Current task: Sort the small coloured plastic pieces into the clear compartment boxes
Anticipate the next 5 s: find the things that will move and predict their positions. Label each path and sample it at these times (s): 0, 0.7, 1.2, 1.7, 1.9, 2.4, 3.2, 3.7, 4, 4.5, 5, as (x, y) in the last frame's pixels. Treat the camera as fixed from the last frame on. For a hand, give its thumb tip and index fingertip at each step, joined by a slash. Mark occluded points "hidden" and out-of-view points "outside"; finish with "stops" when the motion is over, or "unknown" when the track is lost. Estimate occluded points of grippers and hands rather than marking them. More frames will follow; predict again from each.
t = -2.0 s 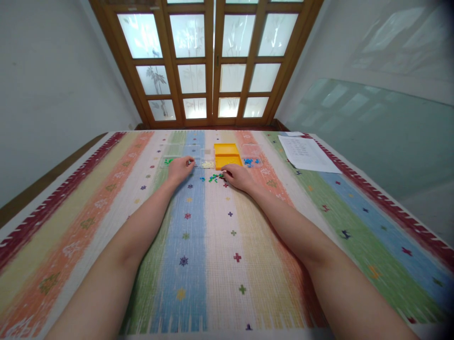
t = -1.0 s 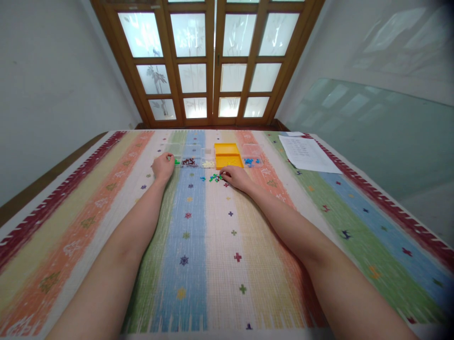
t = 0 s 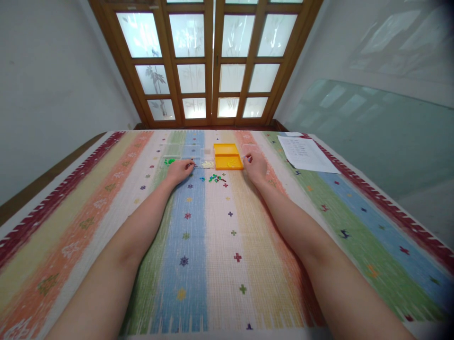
small blue plastic piece: hidden hidden (204, 178) (217, 167) (217, 166) (220, 163) (220, 163) (241, 154) (246, 156) hidden hidden
small green plastic piece: (203, 179) hidden hidden (205, 175) (205, 175) (202, 168) (165, 154) hidden hidden hidden hidden
left hand: (193, 166)/(195, 166) (192, 165)/(194, 164) (194, 166)/(196, 165) (207, 179)/(206, 178) (206, 179)/(206, 179) (203, 171)/(202, 172) (165, 154)/(166, 155) (176, 155)/(177, 157) (183, 159)/(184, 160) (193, 166)/(194, 166) (201, 173)/(202, 173)
right hand: (247, 159)/(246, 159) (209, 181)/(203, 176) (207, 182)/(201, 179) (220, 168)/(213, 167) (221, 166)/(214, 165) (224, 164)/(218, 164) (224, 165)/(218, 164) (245, 153)/(240, 155) (250, 154)/(246, 156) (242, 157)/(239, 159) (223, 169)/(222, 172)

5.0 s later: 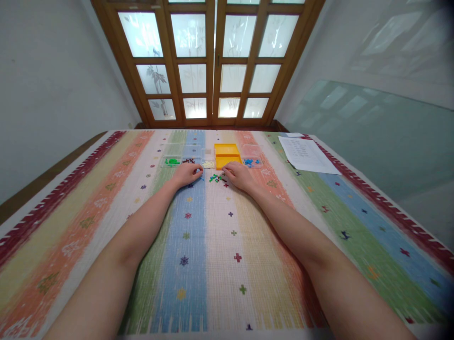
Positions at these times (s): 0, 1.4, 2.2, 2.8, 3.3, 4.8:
small green plastic piece: (202, 170) (192, 160) (171, 156) hidden hidden hidden
small blue plastic piece: (203, 179) (203, 179) (203, 177) (228, 155) (247, 157) hidden
left hand: (202, 173)/(203, 173) (191, 162)/(191, 161) (171, 157)/(171, 157) (172, 155)/(173, 158) (190, 160)/(191, 163) (213, 181)/(216, 180)
right hand: (224, 169)/(222, 172) (206, 189)/(199, 182) (208, 185)/(199, 179) (231, 162)/(225, 156) (250, 155)/(245, 155) (234, 163)/(229, 162)

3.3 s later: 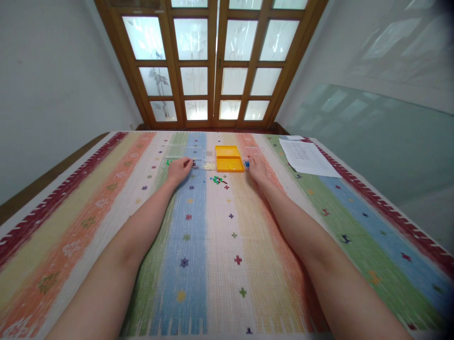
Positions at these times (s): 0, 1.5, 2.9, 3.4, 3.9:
small green plastic piece: hidden (214, 180) (184, 158) (170, 157) hidden
small blue plastic piece: hidden hidden (211, 176) (222, 164) (241, 153)
left hand: (192, 162)/(192, 164) (214, 183)/(217, 182) (184, 160)/(184, 158) (170, 159)/(170, 158) (168, 156)/(170, 159)
right hand: (251, 157)/(246, 158) (235, 165)/(230, 164) (215, 182)/(206, 178) (225, 171)/(218, 165) (244, 157)/(238, 153)

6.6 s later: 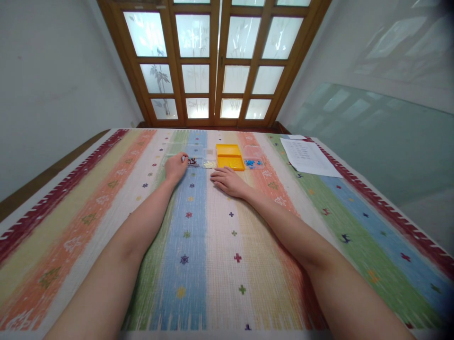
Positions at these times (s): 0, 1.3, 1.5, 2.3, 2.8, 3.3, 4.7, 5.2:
small green plastic piece: (186, 156) (177, 155) hidden hidden hidden hidden hidden hidden
small blue plastic piece: (212, 178) (235, 161) (245, 159) hidden hidden hidden hidden hidden
small green plastic piece: hidden hidden hidden hidden (217, 178) (218, 179) (197, 162) (197, 162)
left hand: (186, 158)/(186, 157) (177, 156)/(178, 156) (178, 156)/(178, 157) (185, 157)/(185, 158) (214, 180)/(218, 179) (217, 183)/(218, 183) (197, 164)/(197, 164) (197, 164)/(197, 164)
right hand: (215, 184)/(209, 182) (237, 161)/(232, 163) (248, 157)/(244, 160) (249, 156)/(244, 161) (245, 157)/(241, 163) (235, 163)/(234, 167) (222, 178)/(216, 178) (220, 179)/(213, 179)

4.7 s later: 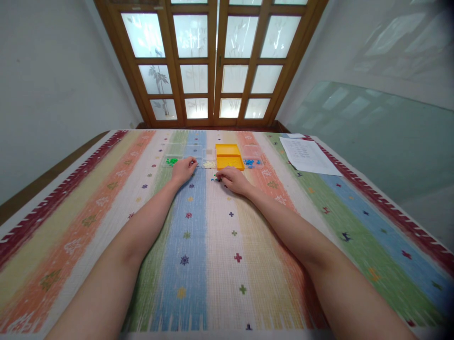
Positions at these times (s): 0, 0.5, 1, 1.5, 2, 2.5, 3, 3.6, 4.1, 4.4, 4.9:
small green plastic piece: (196, 162) (196, 163) (193, 160) (165, 154) (164, 154) hidden hidden hidden hidden hidden hidden
small blue plastic piece: (213, 179) (213, 179) (213, 179) (213, 181) (212, 181) (218, 169) (249, 157) hidden hidden hidden hidden
small dark brown plastic piece: hidden hidden hidden hidden hidden hidden hidden hidden (219, 179) (218, 178) (202, 164)
left hand: (196, 164)/(196, 164) (196, 164)/(196, 164) (191, 161)/(191, 162) (166, 157)/(166, 157) (165, 157)/(165, 157) (171, 156)/(171, 156) (183, 158)/(185, 158) (195, 163)/(197, 163) (218, 182)/(223, 180) (218, 182)/(221, 182) (202, 166)/(203, 165)
right hand: (222, 178)/(216, 178) (219, 179)/(213, 179) (216, 181)/(211, 181) (216, 185)/(211, 184) (215, 185)/(211, 185) (221, 175)/(215, 175) (251, 156)/(247, 159) (248, 157)/(245, 160) (240, 160)/(237, 162) (238, 162)/(235, 164) (235, 163)/(232, 166)

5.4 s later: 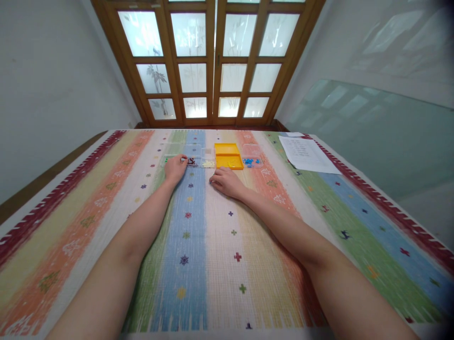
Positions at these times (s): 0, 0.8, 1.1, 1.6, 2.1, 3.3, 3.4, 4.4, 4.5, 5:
small blue plastic piece: (211, 180) (237, 162) (248, 156) hidden hidden hidden hidden hidden hidden hidden
small green plastic piece: hidden hidden hidden hidden (217, 177) (183, 156) (180, 155) (176, 155) hidden hidden
small blue plastic piece: hidden hidden hidden hidden hidden hidden hidden (214, 177) (213, 177) (233, 164)
left hand: (187, 160)/(187, 159) (197, 166)/(199, 165) (198, 166)/(199, 165) (201, 168)/(202, 166) (216, 180)/(219, 178) (183, 158)/(184, 158) (181, 157)/(181, 157) (176, 156)/(177, 155) (176, 157)/(177, 155) (180, 158)/(181, 157)
right hand: (213, 183)/(211, 183) (237, 162)/(235, 164) (250, 157)/(248, 159) (250, 157)/(248, 159) (240, 161)/(237, 163) (214, 183)/(209, 180) (213, 183)/(209, 182) (216, 182)/(213, 183) (216, 182)/(213, 183) (235, 164)/(232, 165)

